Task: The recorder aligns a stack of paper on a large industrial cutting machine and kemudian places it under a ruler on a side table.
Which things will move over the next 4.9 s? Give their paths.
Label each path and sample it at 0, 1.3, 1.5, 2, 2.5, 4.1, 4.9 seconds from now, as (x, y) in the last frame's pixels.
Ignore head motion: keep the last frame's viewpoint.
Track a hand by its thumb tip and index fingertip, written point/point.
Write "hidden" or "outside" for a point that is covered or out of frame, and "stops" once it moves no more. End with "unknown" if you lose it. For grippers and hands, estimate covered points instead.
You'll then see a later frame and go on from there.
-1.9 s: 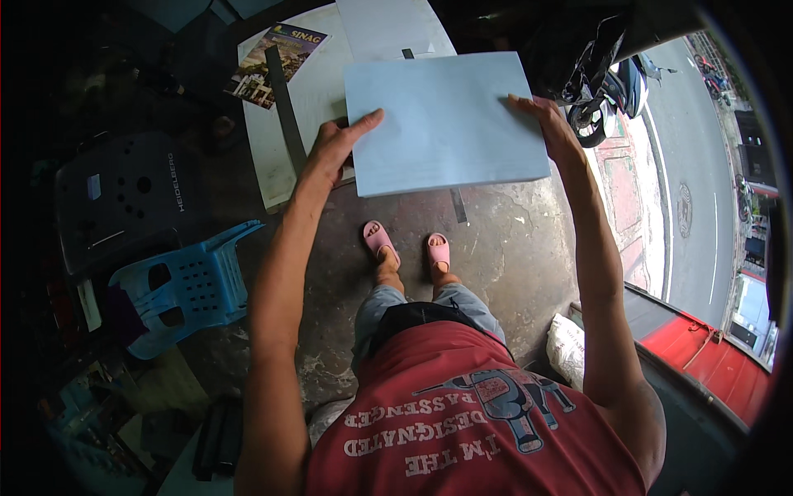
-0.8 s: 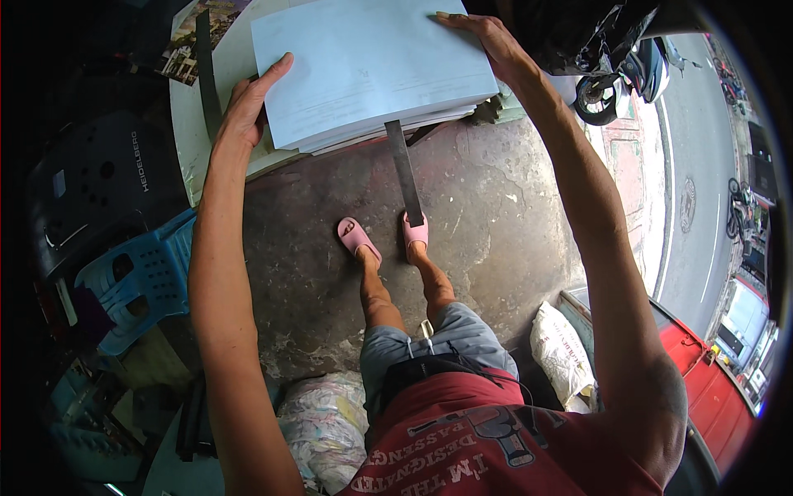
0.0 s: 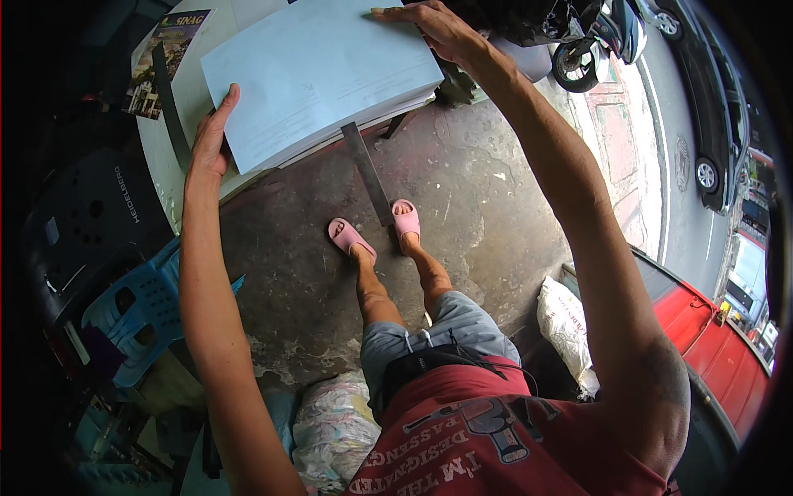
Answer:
stack of light blue paper: (320, 77) (328, 72) (333, 70) (319, 76) (339, 68) (338, 78) (342, 74)
left hand: (236, 85)/(246, 92) (248, 80)/(249, 88) (253, 75)/(254, 83) (243, 88)/(246, 96) (258, 68)/(262, 86) (296, 144)/(277, 143) (295, 143)/(280, 145)
right hand: (401, 13)/(375, 18) (422, 1)/(387, 9) (425, 2)/(391, 9) (423, 27)/(394, 15) (431, 3)/(405, 6) (426, 14)/(413, 7) (425, 17)/(412, 8)

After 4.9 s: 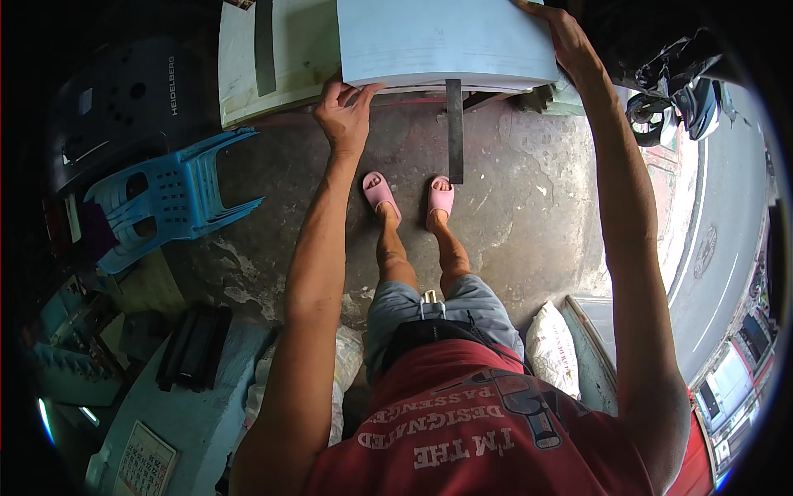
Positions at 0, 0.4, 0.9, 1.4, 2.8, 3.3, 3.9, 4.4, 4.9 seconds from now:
stack of light blue paper: (446, 35) (446, 34) (436, 36) (426, 34) (450, 31) (436, 22) (452, 18) (434, 19) (448, 19)
left hand: (374, 80)/(359, 77) (373, 79)/(362, 78) (372, 79)/(363, 76) (348, 90)/(337, 81) (500, 83)/(492, 86) outside/(334, 16) (394, 15)/(366, 19) (371, 24)/(354, 30) (378, 17)/(376, 19)
right hand: (538, 17)/(532, 5) (545, 17)/(533, 2) (547, 17)/(536, 1) (533, 33)/(521, 3) (543, 7)/outside (526, 21)/(517, 2) (544, 20)/(531, 8) outside/(518, 19) (512, 12)/(514, 29)

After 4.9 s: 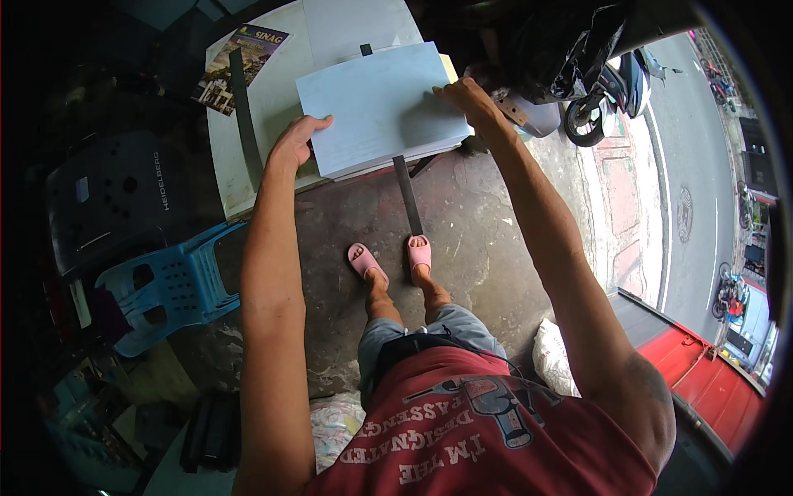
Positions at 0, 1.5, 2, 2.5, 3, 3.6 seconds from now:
long dark metal ruler: (406, 186) (418, 193) (544, 280) (383, 109) (375, 116) (375, 116)
left hand: (331, 118)/(330, 118) (338, 114)/(334, 118) (344, 111)/(302, 102) (342, 119)/(298, 104) (333, 129)/(290, 101) (358, 133)/(354, 111)
right hand: (426, 88)/(432, 99) (428, 234)/(426, 241) (525, 380)/(517, 383) (408, 191)/(401, 196) (409, 129)/(430, 100) (394, 122)/(401, 94)

